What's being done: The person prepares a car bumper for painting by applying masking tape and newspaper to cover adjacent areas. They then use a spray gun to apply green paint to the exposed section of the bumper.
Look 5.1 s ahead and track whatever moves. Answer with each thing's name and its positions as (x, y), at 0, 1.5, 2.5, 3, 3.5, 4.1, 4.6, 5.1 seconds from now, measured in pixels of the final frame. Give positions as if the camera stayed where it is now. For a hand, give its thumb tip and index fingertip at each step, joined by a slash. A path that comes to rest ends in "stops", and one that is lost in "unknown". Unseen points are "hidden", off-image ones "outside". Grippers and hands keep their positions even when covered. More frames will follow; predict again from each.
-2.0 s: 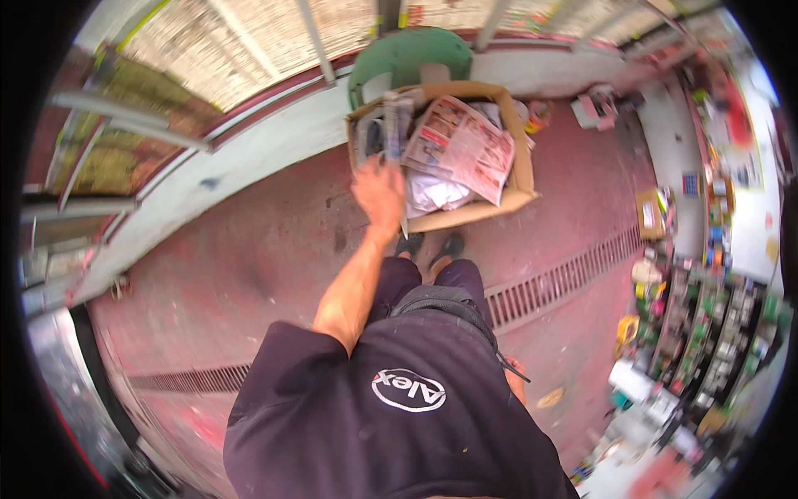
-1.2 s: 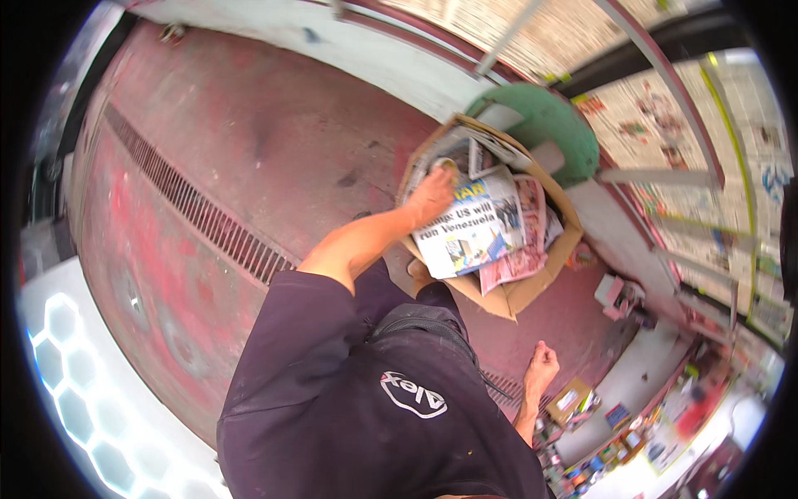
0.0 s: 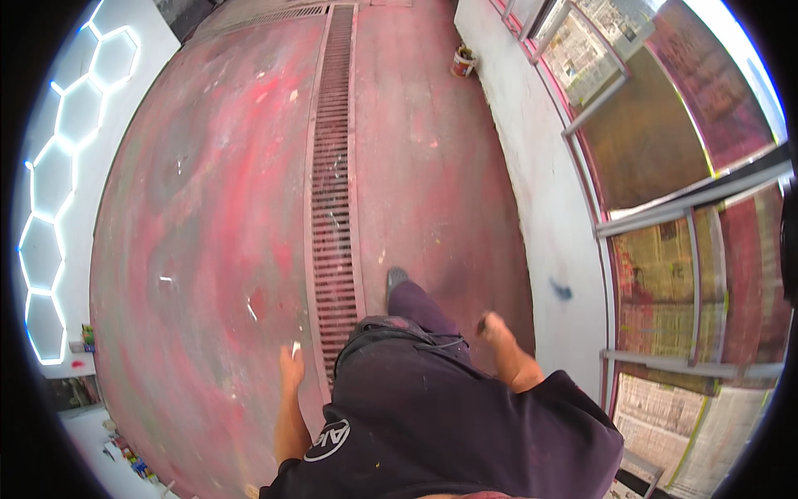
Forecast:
roll of masking tape: (295, 351) outside outside outside outside outside outside outside
left hand: (300, 344)/(296, 346) outside outside outside outside outside outside outside
right hand: (490, 315)/(488, 315) outside outside outside outside outside outside outside

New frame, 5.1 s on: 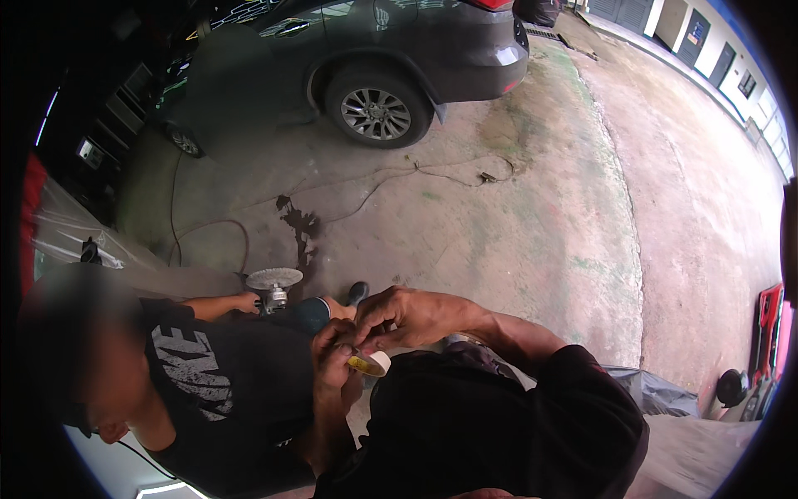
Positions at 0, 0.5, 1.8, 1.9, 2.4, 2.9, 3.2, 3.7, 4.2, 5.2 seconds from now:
roll of masking tape: (368, 363) (398, 292) (202, 214) (185, 222) (163, 199) (153, 186) (141, 170) (139, 161) (132, 150) (138, 124)
left hand: (347, 346)/(356, 330) (417, 298)/(385, 257) (207, 219)/(207, 215) (188, 226)/(189, 223) (167, 233)/(169, 234) (156, 188)/(150, 184) (144, 171)/(142, 164) (140, 158)/(142, 159) (133, 146)/(134, 147) (137, 124)/(138, 125)
right hand: (375, 355)/(354, 345) (403, 275)/(403, 262) (162, 181)/(158, 181) (151, 178)/(147, 177) (145, 152)/(141, 154) (151, 177)/(149, 176) (144, 166)/(143, 164) (137, 154)/(136, 154) (133, 143)/(132, 142) (136, 121)/(136, 121)

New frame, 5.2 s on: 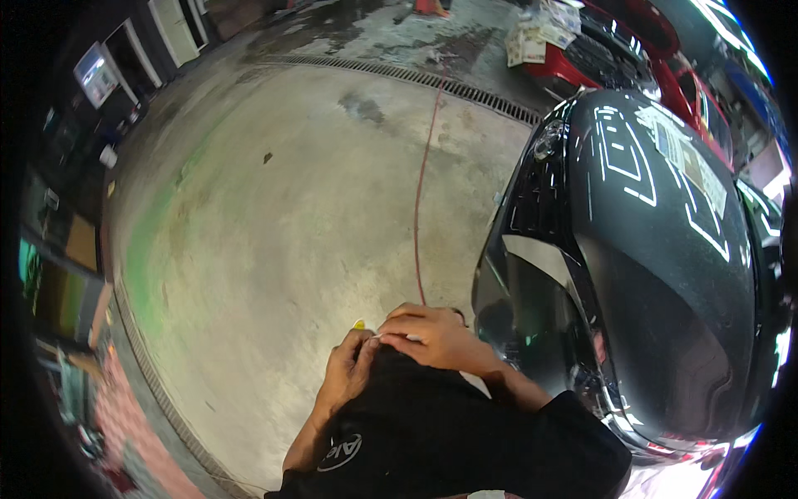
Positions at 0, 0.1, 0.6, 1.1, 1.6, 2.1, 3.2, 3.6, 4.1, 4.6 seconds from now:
roll of masking tape: (362, 331) (352, 278) (369, 91) (416, 31) (459, 16) (476, 4) outside (533, 4) stops
left hand: (375, 348)/(376, 348) (365, 289)/(365, 290) (371, 93)/(371, 99) (415, 31)/(417, 34) (460, 16)/(461, 17) (477, 4)/(478, 5) outside/(519, 1) (535, 3)/(534, 5) stops
right hand: (390, 350)/(386, 340) (381, 281)/(377, 270) (379, 80)/(378, 74) (419, 24)/(420, 20) (466, 12)/(466, 10) (481, 1)/outside outside (538, 1)/(540, 2) stops

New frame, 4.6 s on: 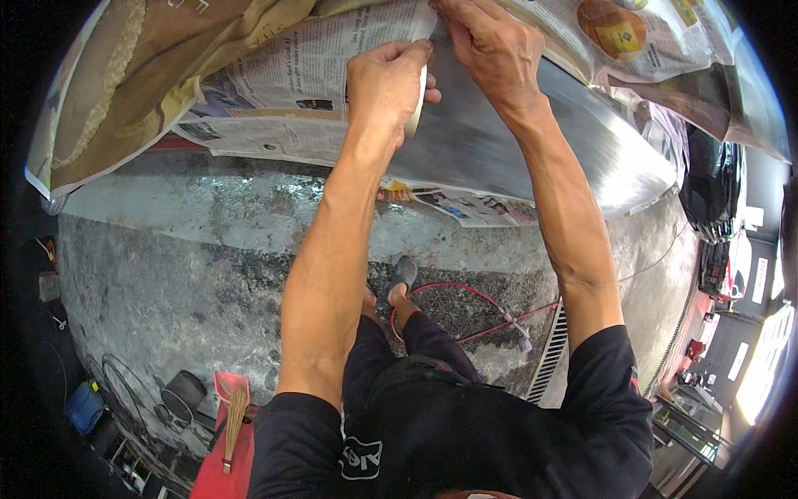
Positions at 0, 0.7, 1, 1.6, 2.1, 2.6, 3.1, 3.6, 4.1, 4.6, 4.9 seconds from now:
roll of masking tape: (415, 104) (409, 101) (408, 103) (408, 99) (378, 226) (375, 204) (378, 189) (383, 181) (378, 175) (375, 161) (376, 155)
left hand: (433, 43)/(430, 56) (431, 44)/(426, 58) (430, 46)/(427, 59) (429, 45)/(428, 58) (387, 217)/(389, 190) (379, 188)/(384, 178) (383, 167)/(387, 166) (387, 160)/(388, 160) (384, 153)/(385, 153) (383, 140)/(385, 139) (384, 130)/(386, 132)
right hand: (459, 15)/outside (448, 13)/outside (447, 9)/(453, 8) (429, 32)/(460, 33) (437, 31)/(459, 23) (431, 11)/(469, 2) (438, 8)/outside (444, 12)/outside (436, 39)/(447, 20) (424, 50)/(446, 11) (441, 37)/(460, 8)

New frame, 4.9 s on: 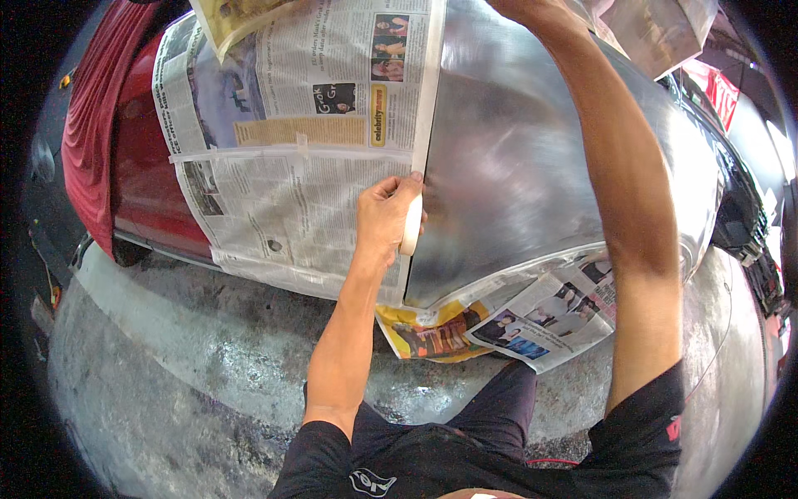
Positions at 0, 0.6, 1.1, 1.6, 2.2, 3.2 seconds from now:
right hand: outside (454, 68)/(463, 51) (437, 76)/(444, 24) (435, 84)/(434, 18) (432, 93)/(425, 16) (440, 74)/outside

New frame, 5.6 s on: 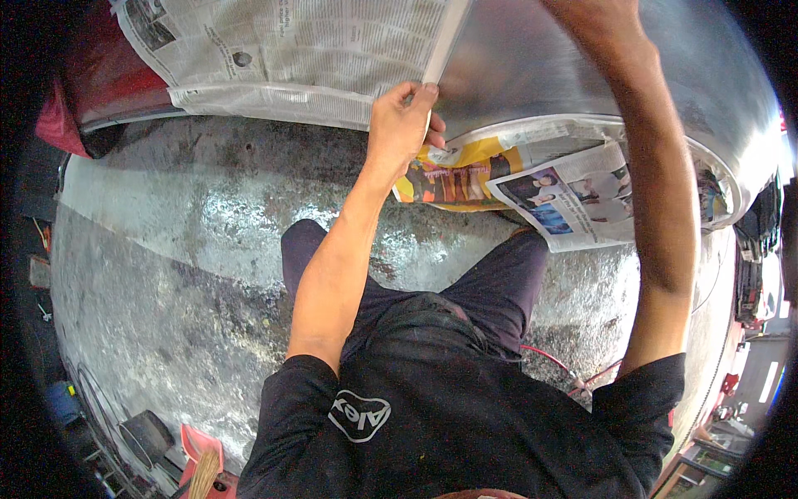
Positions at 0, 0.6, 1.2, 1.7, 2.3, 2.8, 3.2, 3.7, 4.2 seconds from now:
roll of masking tape: (421, 128) (425, 130) (419, 156) (418, 155) (408, 174) (403, 148) (406, 142) (401, 180) (370, 136)
left hand: (435, 86)/(436, 99) (437, 96)/(438, 105) (426, 121)/(429, 128) (427, 119)/(428, 128) (417, 140)/(418, 142) (416, 130)/(420, 140) (415, 130)/(417, 143) (427, 177)/(414, 169) (411, 140)/(380, 119)

